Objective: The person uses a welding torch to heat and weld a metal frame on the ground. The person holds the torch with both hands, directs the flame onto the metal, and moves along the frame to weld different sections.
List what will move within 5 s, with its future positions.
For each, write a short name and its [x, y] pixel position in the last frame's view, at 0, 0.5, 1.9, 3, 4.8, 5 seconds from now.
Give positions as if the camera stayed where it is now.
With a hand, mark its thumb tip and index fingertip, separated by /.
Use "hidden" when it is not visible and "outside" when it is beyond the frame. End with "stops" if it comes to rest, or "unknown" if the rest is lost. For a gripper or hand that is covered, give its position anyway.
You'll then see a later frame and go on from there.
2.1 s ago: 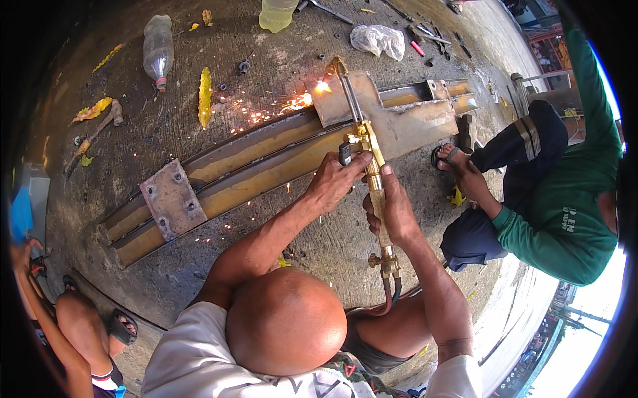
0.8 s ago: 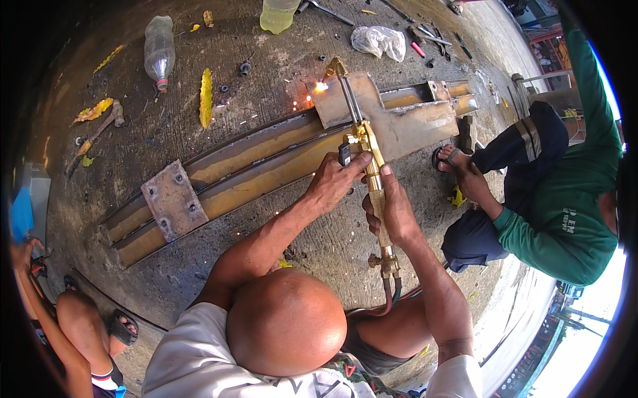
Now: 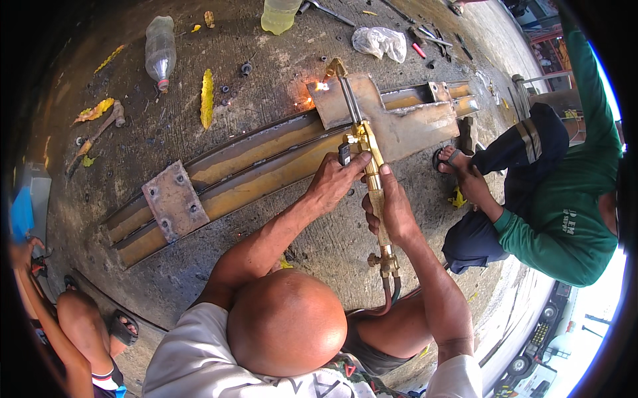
brass cutting torch: [371, 156] [374, 156] [376, 141] [311, 152] [365, 140] [381, 137]
small black lighter: [344, 154] [346, 156] hidden hidden hidden [309, 196]
left hand: [367, 157]/[371, 161] [371, 157]/[374, 160] [282, 275]/[275, 274] [265, 284]/[259, 284] [314, 265]/[307, 265] [333, 212]/[326, 216]
right hand: [388, 165]/[363, 186] [393, 167]/[364, 183] [368, 190]/[360, 164] [320, 205]/[324, 183] [356, 193]/[353, 160] [375, 184]/[368, 158]

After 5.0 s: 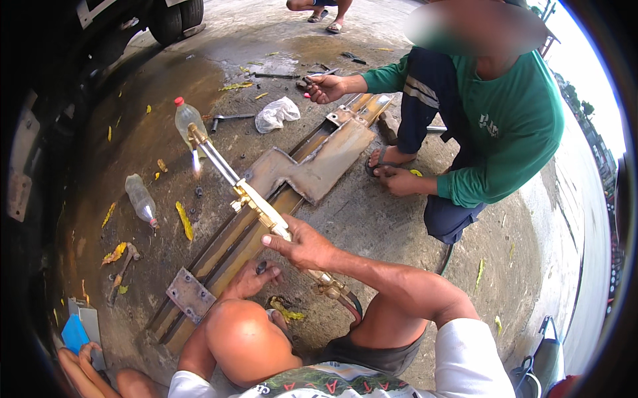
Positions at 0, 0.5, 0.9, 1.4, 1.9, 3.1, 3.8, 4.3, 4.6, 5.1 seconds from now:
brass cutting torch: [261, 209] [315, 177] [304, 189] [245, 230] [243, 229] [298, 187] [350, 151] [329, 157] [328, 165] [321, 177]
small black lighter: [261, 267] [288, 209] [291, 218] [242, 259] [241, 259] [289, 223] [344, 204] [322, 160] [318, 166] hidden
left hand: [281, 270]/[283, 275] [309, 209]/[321, 209] [308, 219]/[315, 213] [266, 255]/[276, 246] [263, 254]/[269, 243] [306, 227]/[310, 230] [337, 214]/[323, 221] [333, 156]/[326, 175] [331, 163]/[328, 180] [325, 176]/[321, 189]
right hand: [264, 239]/[269, 225] [335, 188]/[313, 209] [336, 197]/[300, 223] [263, 250]/[256, 252] [258, 250]/[254, 249] [327, 187]/[299, 220] [372, 154]/[348, 178] [348, 155]/[331, 185] [344, 163]/[331, 194] [332, 175]/[328, 205]

